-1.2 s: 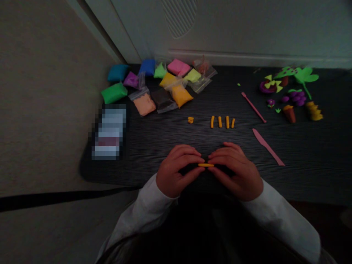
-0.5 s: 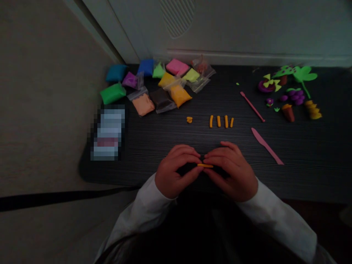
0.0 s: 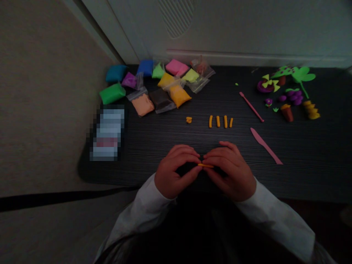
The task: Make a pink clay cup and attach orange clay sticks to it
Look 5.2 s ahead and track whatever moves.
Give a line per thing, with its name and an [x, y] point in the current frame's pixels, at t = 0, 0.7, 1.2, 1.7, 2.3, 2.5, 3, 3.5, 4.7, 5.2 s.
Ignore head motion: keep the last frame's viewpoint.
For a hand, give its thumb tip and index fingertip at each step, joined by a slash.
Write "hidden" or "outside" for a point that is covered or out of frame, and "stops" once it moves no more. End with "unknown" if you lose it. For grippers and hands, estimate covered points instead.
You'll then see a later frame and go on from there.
orange clay stick: [206, 166] [205, 165] [204, 164] [204, 164] [203, 164] [202, 165] [201, 163] [203, 164] [200, 157] [200, 157]
left hand: [200, 169]/[203, 164] [200, 168]/[201, 165] [199, 167]/[200, 165] [197, 166]/[199, 164] [200, 169]/[201, 162] [199, 168]/[202, 163] [198, 167]/[200, 162] [198, 167]/[200, 162] [200, 167]/[194, 150] [202, 166]/[199, 148]
right hand: [207, 169]/[203, 165] [205, 168]/[201, 165] [207, 168]/[203, 164] [209, 168]/[205, 164] [211, 167]/[207, 164] [210, 169]/[207, 164] [209, 171]/[207, 162] [211, 169]/[207, 163] [219, 165]/[215, 157] [219, 164]/[214, 157]

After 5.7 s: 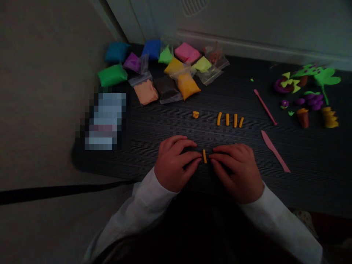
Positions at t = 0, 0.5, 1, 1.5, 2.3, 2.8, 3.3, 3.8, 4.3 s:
orange clay stick: [205, 156] [204, 156] [209, 159] [212, 161] stops
left hand: [197, 160]/[201, 156] [199, 155]/[204, 152] [200, 158]/[202, 154] [201, 160]/[205, 157] [199, 159]/[203, 154] [202, 164]/[205, 158] [202, 163]/[205, 158] [211, 166]/[213, 161] [213, 167]/[216, 162]
right hand: [215, 162]/[211, 158] [206, 162]/[208, 158] [210, 164]/[208, 159] [211, 164]/[210, 160] [212, 164]/[212, 161] [213, 165]/[212, 161] [214, 167]/[212, 162] [216, 166]/[212, 161] [220, 167]/[218, 163]

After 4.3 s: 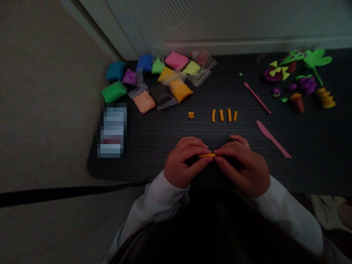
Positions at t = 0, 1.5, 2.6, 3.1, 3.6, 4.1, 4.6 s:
orange clay stick: [207, 155] [204, 151] [205, 118] [208, 116] stops
small orange clay lump: [191, 115] [191, 115] hidden hidden hidden [189, 114] [209, 106]
left hand: [211, 160]/[213, 155] [207, 154]/[208, 149] [205, 115]/[207, 114] [208, 112]/[207, 110] [200, 105]/[200, 103] [192, 114]/[195, 113] [208, 108]/[203, 98]
right hand: [218, 160]/[214, 156] [218, 160]/[210, 148] [240, 154]/[233, 146] [239, 154]/[229, 148] [236, 154]/[226, 148] [232, 152]/[224, 147] [246, 134]/[243, 115]

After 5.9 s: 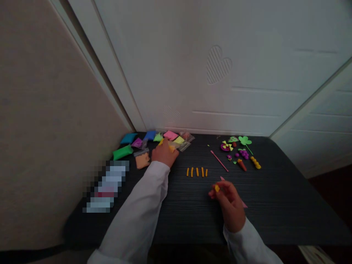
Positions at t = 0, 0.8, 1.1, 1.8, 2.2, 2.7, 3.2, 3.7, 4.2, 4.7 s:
small orange clay lump: [217, 188] hidden hidden hidden hidden hidden hidden hidden [205, 193] [194, 197]
bag of orange clay: [173, 150] [175, 194] [177, 199] [178, 193] [178, 197] [176, 201] [183, 209] [185, 209] [182, 205] [184, 207]
left hand: [176, 150]/[167, 138] [177, 199]/[179, 186] [176, 204]/[183, 188] [177, 208]/[178, 214] [171, 211]/[172, 220] [170, 217]/[168, 217] [193, 226]/[187, 195] [195, 225]/[188, 193] [192, 212]/[186, 193] [194, 218]/[187, 192]
right hand: [216, 190]/[218, 184] [182, 200]/[183, 197] [183, 200]/[182, 205] [179, 211]/[179, 215] [186, 203]/[189, 209] [180, 204]/[185, 211] [189, 207]/[196, 213] [189, 205]/[196, 211] [202, 199]/[205, 195] [199, 201]/[195, 197]

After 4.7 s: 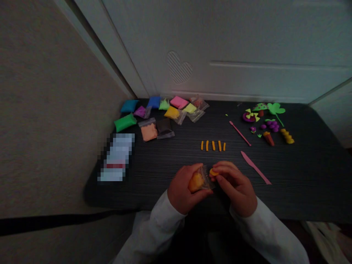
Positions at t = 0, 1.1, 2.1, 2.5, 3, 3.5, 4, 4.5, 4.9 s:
bag of orange clay: [199, 180] [195, 182] [196, 177] [201, 178] [203, 185] [203, 185] [199, 187] [200, 170] [185, 125]
left hand: [211, 193]/[202, 166] [208, 191]/[202, 169] [203, 181]/[200, 166] [201, 181]/[206, 173] [203, 181]/[206, 179] [204, 182]/[207, 180] [200, 178]/[203, 181] [205, 179]/[198, 159] [182, 130]/[186, 120]
right hand: [218, 178]/[214, 173] [211, 194]/[203, 184] [208, 185]/[201, 179] [212, 183]/[206, 180] [212, 184]/[213, 175] [210, 182]/[208, 184] [207, 183]/[206, 186] [216, 174]/[211, 176] [217, 167]/[212, 164]

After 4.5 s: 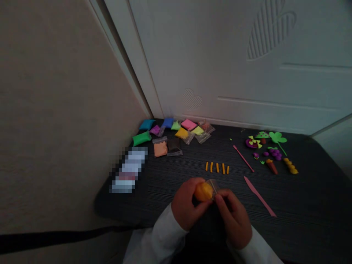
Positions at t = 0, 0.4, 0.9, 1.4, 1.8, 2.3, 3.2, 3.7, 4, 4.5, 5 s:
bag of orange clay: [205, 191] [193, 146] [190, 147] stops
bag of pink clay: [189, 125] [189, 125] [189, 125] [192, 122] [201, 140] [214, 198] [213, 203] [208, 197] [207, 197] stops
left hand: [209, 201]/[204, 180] [190, 150]/[194, 142] [194, 127]/[192, 122] [195, 124]/[194, 119] [194, 135]/[198, 127] [217, 201]/[216, 185] [213, 210]/[214, 197] [213, 204]/[209, 185] [215, 205]/[208, 193] [213, 199]/[205, 192] [211, 197]/[202, 189]
right hand: [220, 198]/[215, 199] [221, 190]/[216, 187] [220, 195]/[215, 192] [220, 194]/[215, 192] [227, 193]/[225, 182] [227, 191]/[221, 193] [220, 198]/[219, 202] [216, 200]/[217, 203] [215, 201]/[215, 202] [218, 198]/[218, 204] [217, 202]/[216, 207]

